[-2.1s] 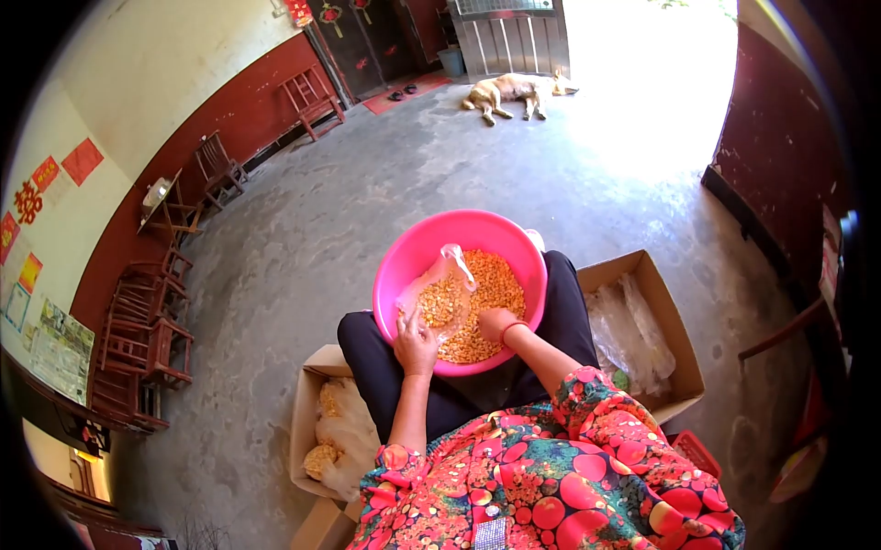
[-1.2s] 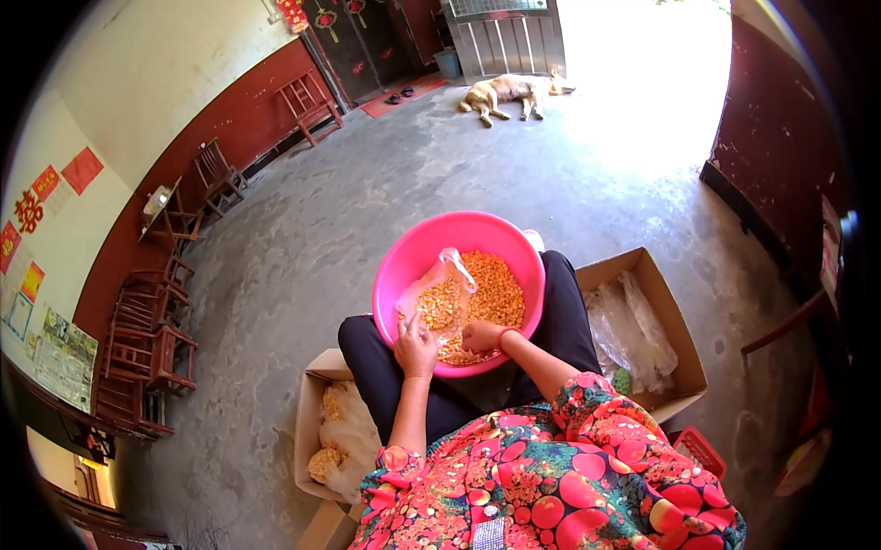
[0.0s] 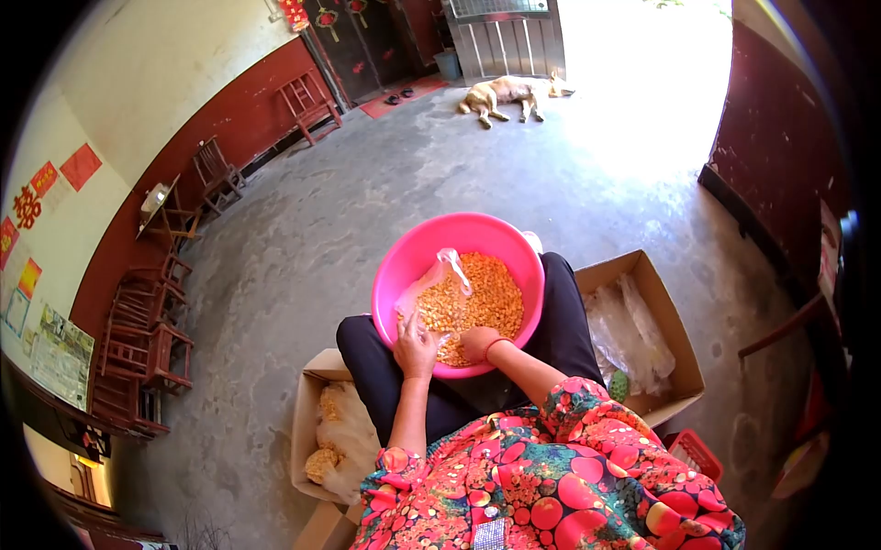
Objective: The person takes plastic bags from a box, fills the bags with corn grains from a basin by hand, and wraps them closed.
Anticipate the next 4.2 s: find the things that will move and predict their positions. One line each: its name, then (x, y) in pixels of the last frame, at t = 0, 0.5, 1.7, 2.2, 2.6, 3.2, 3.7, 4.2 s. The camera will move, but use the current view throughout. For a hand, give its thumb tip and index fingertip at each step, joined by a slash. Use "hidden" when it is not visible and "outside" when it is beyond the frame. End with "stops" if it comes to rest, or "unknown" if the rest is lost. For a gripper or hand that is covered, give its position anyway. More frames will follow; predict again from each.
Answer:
right hand: (466, 352)/(470, 348) (458, 350)/(463, 349) (456, 328)/(460, 326) (458, 360)/(463, 355) (454, 345)/(459, 352) (419, 294)/(416, 295) (474, 340)/(481, 338) (459, 349)/(465, 348)

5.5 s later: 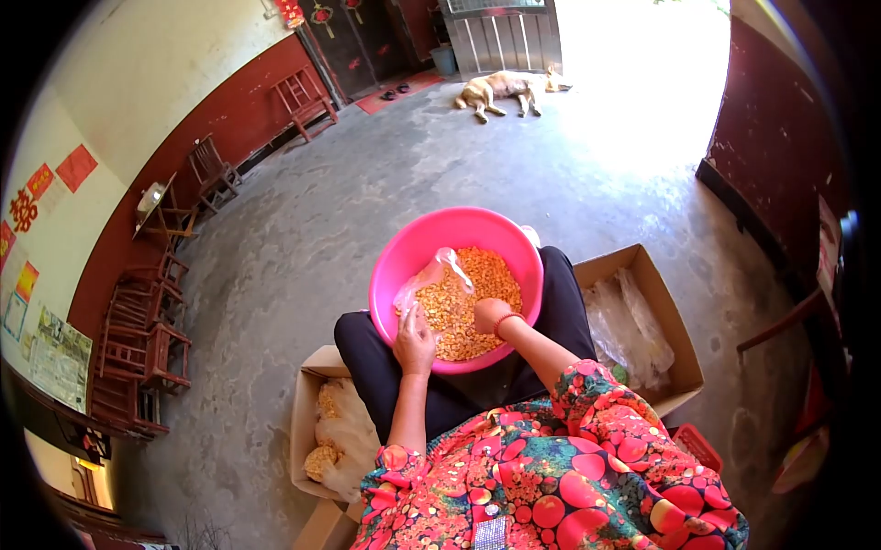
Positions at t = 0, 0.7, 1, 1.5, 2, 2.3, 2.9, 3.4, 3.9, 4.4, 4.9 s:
right hand: (476, 318)/(481, 318) (469, 354)/(473, 354) (469, 350)/(472, 352) (448, 319)/(444, 316) (494, 311)/(494, 306) (489, 339)/(489, 336) (479, 339)/(476, 341) (436, 323)/(430, 317) (487, 330)/(488, 324) (465, 342)/(466, 340) (467, 346)/(471, 349)

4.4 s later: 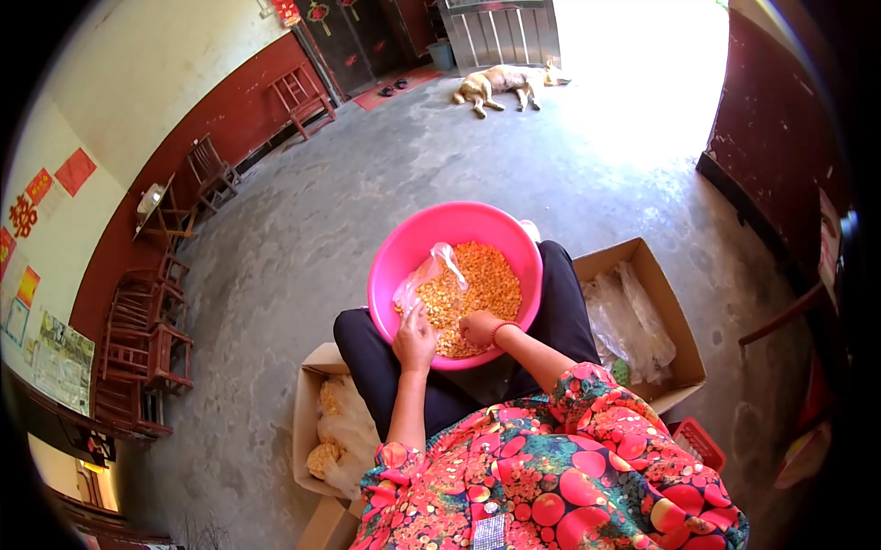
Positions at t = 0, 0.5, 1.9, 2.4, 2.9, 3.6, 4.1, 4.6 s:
left hand: (425, 319)/(422, 304) (422, 321)/(415, 301) (395, 314)/(383, 294) (415, 321)/(394, 297) (403, 317)/(391, 301) (399, 316)/(398, 300) (409, 318)/(414, 309) (410, 318)/(412, 308)
right hand: (465, 338)/(465, 335) (467, 342)/(470, 345) (466, 301)/(468, 306) (453, 348)/(458, 346) (444, 331)/(441, 335) (456, 328)/(459, 331) (458, 348)/(462, 345) (446, 327)/(446, 332)

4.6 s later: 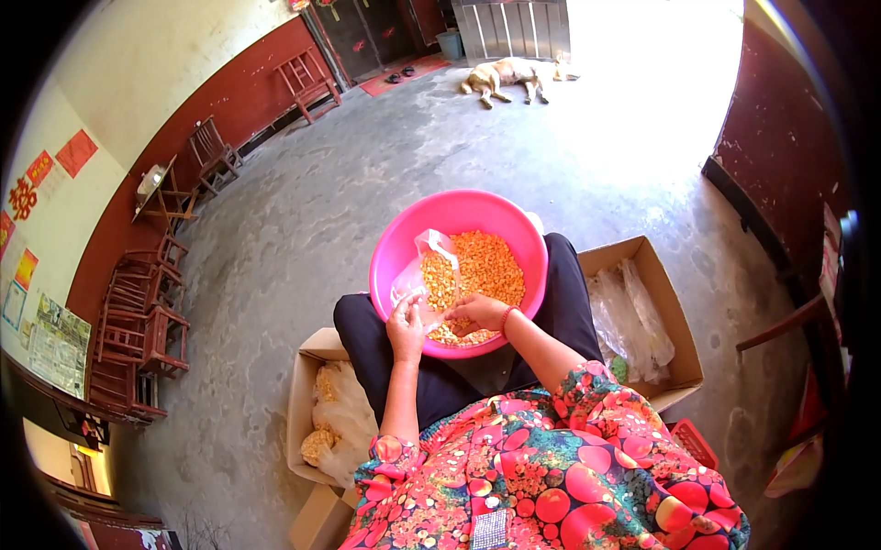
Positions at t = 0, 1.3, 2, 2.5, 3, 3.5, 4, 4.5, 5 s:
left hand: (413, 305)/(415, 294) (414, 308)/(416, 293) (412, 306)/(408, 291) (412, 308)/(406, 290) (411, 305)/(406, 288) (414, 308)/(407, 289) (406, 315)/(401, 296) (598, 523)/(632, 500) (521, 480)/(565, 446)
right hand: (449, 315)/(448, 320) (446, 318)/(450, 324) (426, 285)/(421, 287) (480, 315)/(481, 309) (470, 329)/(470, 331) (434, 275)/(432, 263) (488, 287)/(485, 273) (493, 306)/(497, 305) (473, 327)/(473, 326)

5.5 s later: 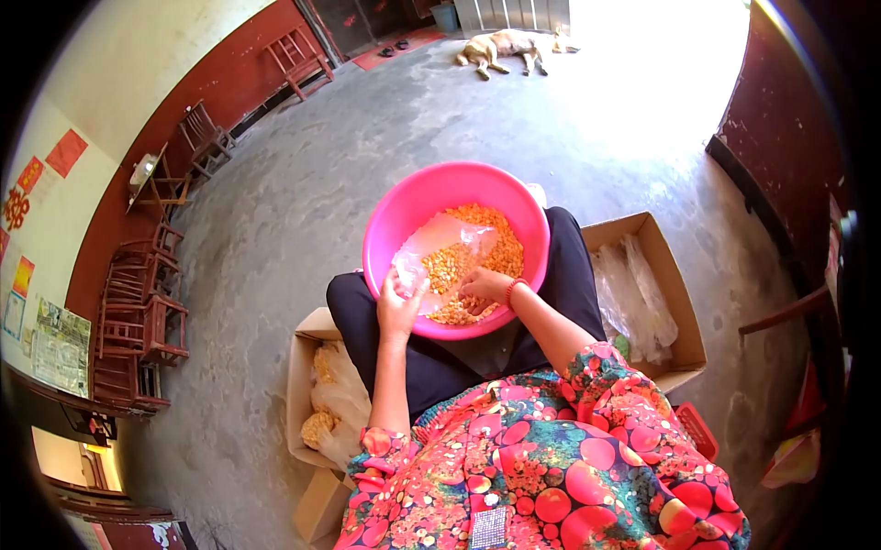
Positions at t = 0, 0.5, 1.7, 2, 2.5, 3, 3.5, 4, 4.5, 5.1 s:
left hand: (424, 284)/(393, 267) (408, 280)/(407, 279) (428, 289)/(427, 295) stops
right hand: (460, 292)/(458, 297) (430, 262)/(433, 263) (454, 303)/(452, 307) (437, 273)/(436, 263) (460, 313)/(466, 307) (458, 313)/(464, 309) (453, 299)/(453, 303) (482, 281)/(486, 278) (469, 322)/(471, 313) (470, 313)/(472, 316)

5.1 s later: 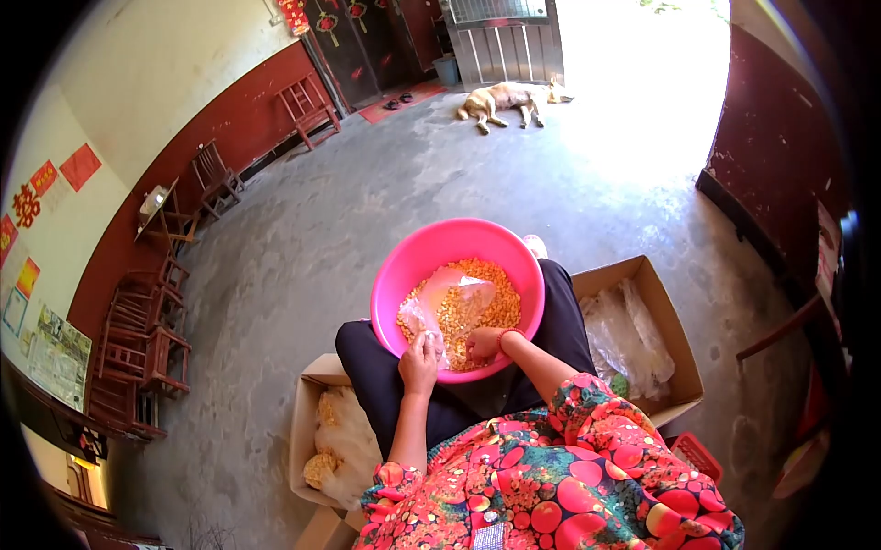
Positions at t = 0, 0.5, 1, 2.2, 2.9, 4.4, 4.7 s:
left hand: (430, 336)/(432, 337) (430, 336)/(432, 338) (444, 343)/(438, 342) (387, 325)/(393, 325) (376, 310)/(385, 307) (409, 329)/(410, 334) (405, 325)/(410, 331)
right hand: (470, 360)/(472, 363) (457, 301)/(455, 306) (476, 346)/(479, 343) (463, 292)/(457, 273) (471, 284)/(469, 276) (431, 322)/(427, 313) (435, 303)/(432, 309)

